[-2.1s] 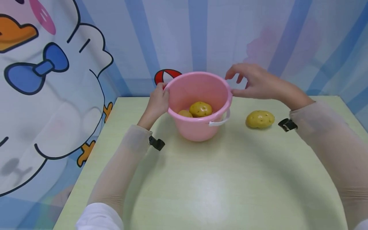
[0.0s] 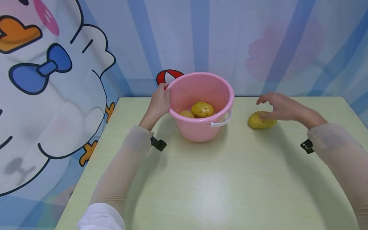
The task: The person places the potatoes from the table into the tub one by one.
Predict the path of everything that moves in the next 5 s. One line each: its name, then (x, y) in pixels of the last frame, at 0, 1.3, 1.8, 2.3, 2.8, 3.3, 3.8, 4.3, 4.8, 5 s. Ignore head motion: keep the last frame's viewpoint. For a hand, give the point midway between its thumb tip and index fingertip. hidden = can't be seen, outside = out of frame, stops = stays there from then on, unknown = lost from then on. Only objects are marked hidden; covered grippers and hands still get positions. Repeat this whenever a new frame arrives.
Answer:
yellow potato: (262, 120) (258, 120) (258, 120) (258, 118) (260, 114) (262, 103) (262, 94) (260, 85) (249, 79) (241, 77)
right hand: (251, 112) (248, 121) (248, 121) (248, 119) (250, 116) (252, 107) (251, 100) (249, 91) (238, 86) (231, 85)

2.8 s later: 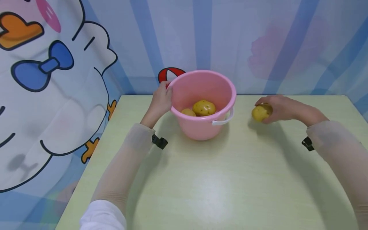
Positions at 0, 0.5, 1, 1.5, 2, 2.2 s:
yellow potato: (262, 112) (265, 101) (265, 93) (263, 83) (251, 77) (244, 75)
right hand: (252, 115) (254, 105) (253, 98) (251, 89) (241, 85) (234, 83)

